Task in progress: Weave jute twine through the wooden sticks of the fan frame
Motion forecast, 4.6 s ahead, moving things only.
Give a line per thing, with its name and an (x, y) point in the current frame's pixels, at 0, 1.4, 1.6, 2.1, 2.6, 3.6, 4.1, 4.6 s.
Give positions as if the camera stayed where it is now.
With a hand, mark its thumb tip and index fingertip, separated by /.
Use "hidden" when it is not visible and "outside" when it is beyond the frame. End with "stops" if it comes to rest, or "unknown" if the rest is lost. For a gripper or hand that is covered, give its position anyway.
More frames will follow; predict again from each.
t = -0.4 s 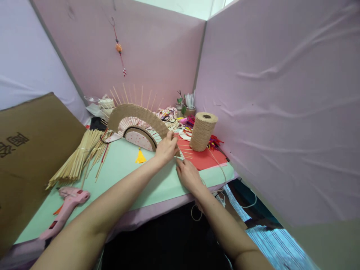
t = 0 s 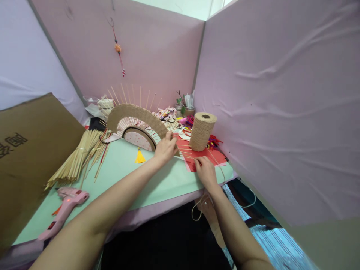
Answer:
woven fan frame with wooden sticks: (138, 121) (134, 119) (133, 115) (125, 111) (115, 113) (107, 121) (128, 129) (144, 138)
strand of jute twine: (195, 160) (178, 157) (182, 154) (177, 141) (168, 137) (154, 155) (167, 177) (166, 173)
left hand: (177, 149)/(176, 142) (174, 137)/(170, 129) (171, 132)/(165, 124) (169, 127)/(162, 118) (165, 134)/(153, 117) (148, 145)/(136, 129) (155, 148)/(157, 131) (166, 160)/(171, 147)
right hand: (196, 159)/(193, 161) (179, 159)/(177, 159) (184, 154)/(182, 158) (176, 140)/(176, 139) (168, 136)/(166, 138) (154, 152)/(149, 151) (159, 155)/(164, 155) (163, 169)/(171, 173)

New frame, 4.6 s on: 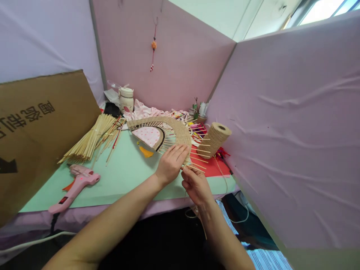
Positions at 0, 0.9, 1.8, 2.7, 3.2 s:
strand of jute twine: (184, 171) (190, 168) (206, 173) (188, 165) (189, 163)
left hand: (184, 159)/(190, 148) (185, 168)/(191, 165) (182, 167)/(190, 166) (182, 166)/(190, 163) (186, 167)/(188, 166)
right hand: (183, 167)/(187, 172) (190, 167)/(188, 166) (207, 173)/(206, 175) (185, 158)/(185, 160) (186, 156)/(186, 157)

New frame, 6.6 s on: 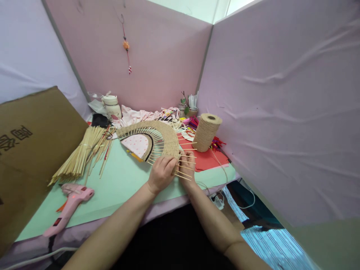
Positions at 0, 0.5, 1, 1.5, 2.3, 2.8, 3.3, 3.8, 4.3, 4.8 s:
woven fan frame with wooden sticks: (155, 140) (154, 139) (154, 140) (154, 139) (147, 138) (134, 146) (126, 151) (124, 151) (130, 151) (131, 152)
strand of jute twine: (181, 157) (181, 156) (193, 156) (188, 149) (174, 142) (159, 156) (151, 161) (152, 163) (151, 168) (146, 173)
left hand: (175, 164)/(179, 161) (176, 164)/(180, 160) (177, 164)/(179, 162) (176, 165)/(180, 162) (164, 172)/(167, 155) (157, 163)/(146, 144) (147, 172)/(137, 153) (146, 171)/(143, 168) (150, 169)/(149, 171) (140, 174)/(141, 176)
right hand: (182, 151)/(184, 155) (181, 152)/(181, 154) (193, 156)/(193, 158) (187, 147)/(187, 150) (172, 140)/(174, 143) (158, 150)/(157, 149) (151, 158)/(151, 159) (153, 163)/(152, 162) (147, 169)/(155, 170) (145, 174)/(152, 178)

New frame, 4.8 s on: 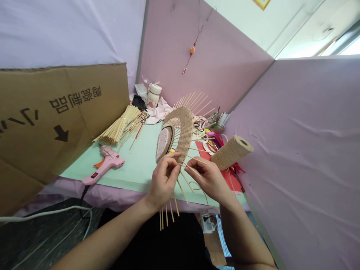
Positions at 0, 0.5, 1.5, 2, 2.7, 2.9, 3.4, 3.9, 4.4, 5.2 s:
woven fan frame with wooden sticks: (177, 143) (176, 141) (171, 141) (169, 142) (168, 138) (166, 138) (167, 139) (168, 139) (172, 141) (175, 145)
strand of jute twine: (185, 167) (193, 189) (179, 159) (179, 159) (183, 159) (190, 161) (202, 149) (185, 134) (187, 130) (205, 136)
left hand: (178, 165)/(178, 167) (174, 165)/(175, 167) (172, 166)/(172, 168) (171, 164)/(169, 154) (178, 160)/(173, 146) (177, 161)/(174, 140) (179, 164)/(183, 140) (183, 160)/(187, 142) (184, 150)/(187, 142) (183, 152)/(186, 136)
right hand: (185, 167)/(188, 173) (198, 193)/(196, 197) (181, 155)/(181, 158) (183, 154)/(181, 155) (184, 156)/(184, 159) (190, 159)/(192, 159) (205, 146)/(209, 145) (182, 130)/(188, 128) (184, 128)/(191, 127) (208, 132)/(213, 126)

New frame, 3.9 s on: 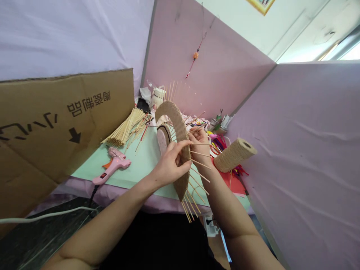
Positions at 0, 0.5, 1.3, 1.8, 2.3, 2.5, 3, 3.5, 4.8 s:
woven fan frame with wooden sticks: (174, 141) (178, 143) (180, 147) (180, 148) (179, 148) (179, 147) (185, 149) (185, 153) (183, 163)
strand of jute twine: (190, 137) (192, 133) (210, 138) (210, 120) (195, 131) (195, 130) (198, 132) (201, 130) (212, 134)
left hand: (188, 161)/(193, 144) (190, 152)/(192, 144) (189, 154)/(192, 138) (188, 154)/(192, 141) (187, 154)/(191, 135) (189, 154)/(186, 127) (190, 141)/(186, 129) (196, 137)/(189, 130) (200, 139)/(192, 135)
right hand: (187, 132)/(193, 131) (190, 131)/(195, 130) (214, 135)/(218, 129) (214, 119)/(216, 111) (194, 129)/(194, 134) (193, 127)/(192, 131) (196, 129)/(198, 135) (204, 126)/(203, 129) (214, 132)/(215, 135)

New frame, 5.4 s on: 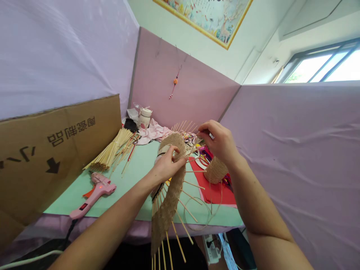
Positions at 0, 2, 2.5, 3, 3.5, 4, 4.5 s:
woven fan frame with wooden sticks: (170, 183) (177, 176) stops
strand of jute twine: (197, 137) (184, 144) (184, 143) (183, 139) (182, 140) (184, 135) (188, 127)
left hand: (187, 158)/(180, 154) (183, 160)/(176, 149) (183, 142)/(181, 132) (181, 147)/(180, 133) (178, 143)/(180, 139) (177, 145)/(181, 142) (177, 145)/(181, 143)
right hand: (198, 132)/(198, 134) (183, 140)/(183, 146) (182, 139)/(183, 144) (183, 139)/(185, 142) (180, 139)/(183, 143) (183, 133)/(184, 136) (188, 117)/(187, 119)

